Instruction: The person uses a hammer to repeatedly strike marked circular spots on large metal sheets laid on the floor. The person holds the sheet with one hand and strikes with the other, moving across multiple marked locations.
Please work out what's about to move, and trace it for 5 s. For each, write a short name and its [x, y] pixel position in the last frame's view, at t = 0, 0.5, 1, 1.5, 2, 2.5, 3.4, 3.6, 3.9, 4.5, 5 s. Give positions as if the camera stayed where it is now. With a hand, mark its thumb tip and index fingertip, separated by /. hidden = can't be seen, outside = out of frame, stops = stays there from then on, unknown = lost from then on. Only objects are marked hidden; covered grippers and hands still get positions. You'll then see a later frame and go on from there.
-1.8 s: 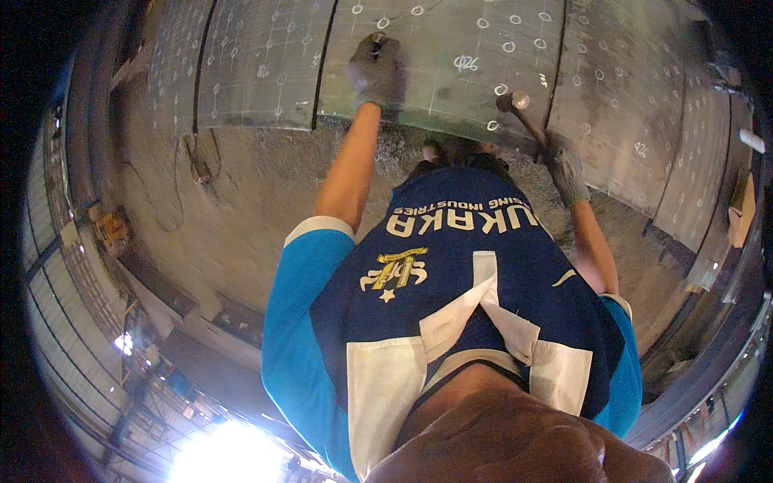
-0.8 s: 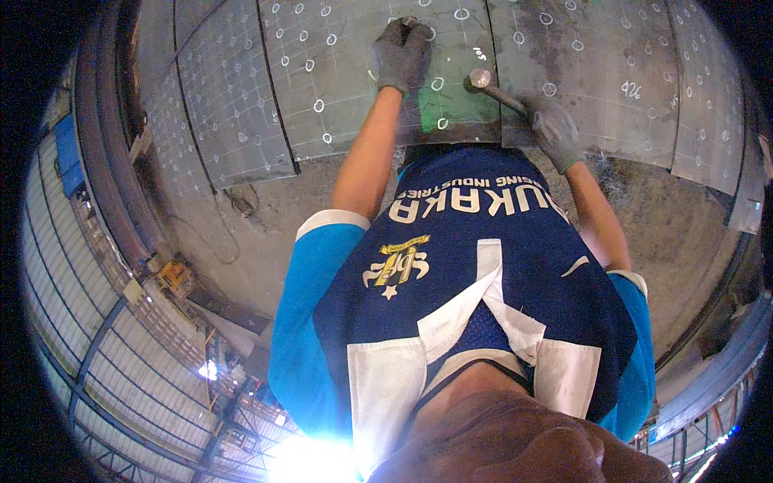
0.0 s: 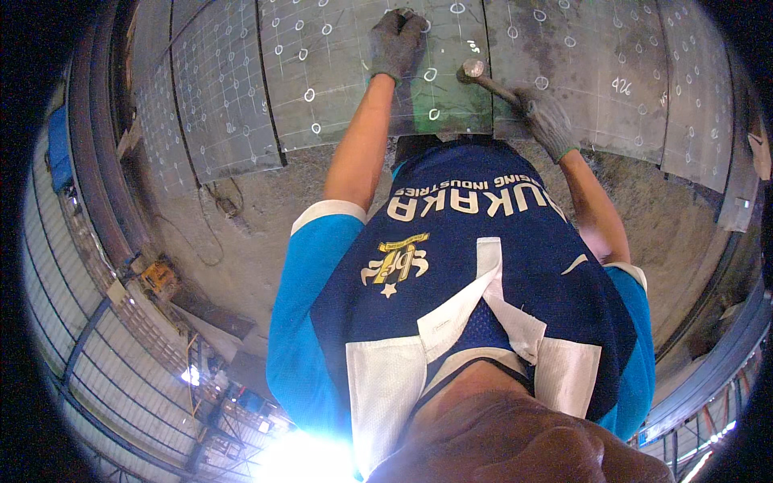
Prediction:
hammer with metal head: [490, 83] [491, 78] [497, 72] [503, 65] [492, 73] [496, 74] outside [455, 3] [526, 74] [523, 75] [523, 66]
small metal center punch: [403, 16] [406, 15] [422, 18] [368, 8] [369, 9] [370, 8] [390, 8] [374, 6] outside outside outside
left hand: [420, 20]/[414, 19] [427, 20]/[417, 21] [434, 22]/[429, 21] [387, 9]/[381, 8] [383, 8]/[378, 9] [383, 10]/[382, 10] [404, 13]/[398, 12] [387, 13]/[379, 12] outside [460, 3]/outside [463, 1]/outside
right hand: [523, 105]/[517, 94] [523, 98]/[517, 88] [487, 17]/[481, 2] [530, 89]/[526, 79] [528, 95]/[521, 84] [528, 98]/[525, 87] [463, 14]/[465, 6] [483, 39]/[487, 33] [551, 103]/[550, 93] [545, 104]/[545, 96] [546, 96]/[545, 84]

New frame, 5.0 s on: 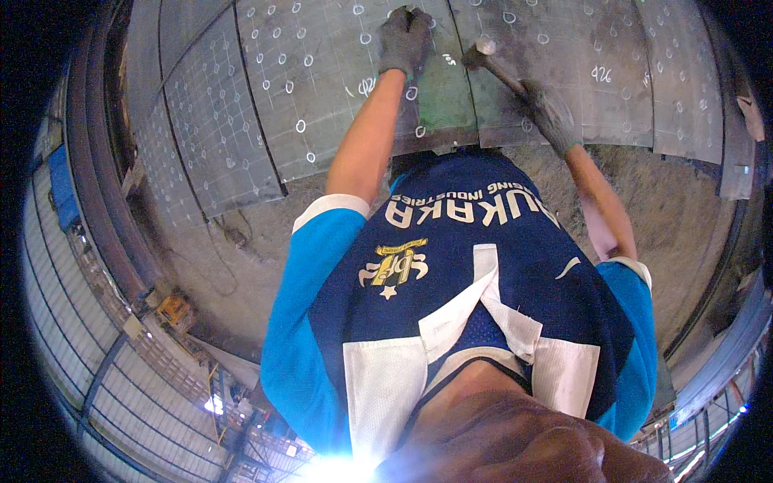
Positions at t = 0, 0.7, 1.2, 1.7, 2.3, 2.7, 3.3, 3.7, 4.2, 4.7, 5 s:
hammer with metal head: [498, 69] [496, 24] [497, 64] [496, 65] [479, 54] outside [466, 64] [464, 65] [463, 66] [456, 57] outside
small metal center punch: [409, 13] [403, 15] [368, 10] [368, 11] [370, 12] [381, 7] [323, 15] [331, 12] [332, 15] [337, 14] [344, 14]
left hand: [428, 16]/[416, 14] [413, 18]/[411, 16] [384, 8]/[386, 10] [382, 8]/[384, 10] [384, 9]/[384, 8] [392, 11]/[389, 7] [339, 6]/[338, 12] [346, 1]/[346, 3] [346, 3]/[347, 4] [350, 3]/[349, 2] [355, 6]/[353, 4]
right hand: [524, 94]/[522, 83] [516, 55]/[517, 51] [525, 95]/[523, 82] [525, 93]/[523, 82] [508, 80]/[507, 70] outside [503, 78]/[491, 64] [501, 79]/[493, 70] [503, 81]/[496, 70] [489, 72]/[485, 63] [420, 3]/outside

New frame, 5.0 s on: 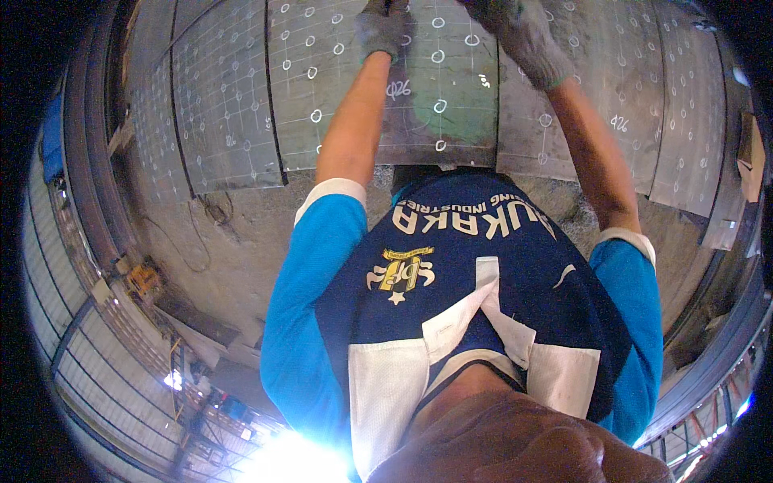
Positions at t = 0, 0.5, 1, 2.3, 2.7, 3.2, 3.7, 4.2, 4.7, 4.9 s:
hammer with metal head: [473, 6] [468, 34] [521, 101] [514, 102] [532, 4] [524, 59] [508, 81] [508, 80] [509, 80] [509, 70]
small metal center punch: [388, 6] [363, 5] outside outside outside outside outside outside outside outside
left hand: [402, 1]/outside [383, 8]/outside outside outside [468, 1]/outside outside outside outside outside outside
right hand: [478, 19]/[478, 13] [485, 61]/[492, 59] [541, 126]/[541, 111] [536, 126]/[535, 113] [541, 10]/[540, 10] [547, 96]/[548, 85] [541, 110]/[533, 91] [541, 106]/[534, 91] [541, 105]/[535, 89] [537, 94]/[533, 80]

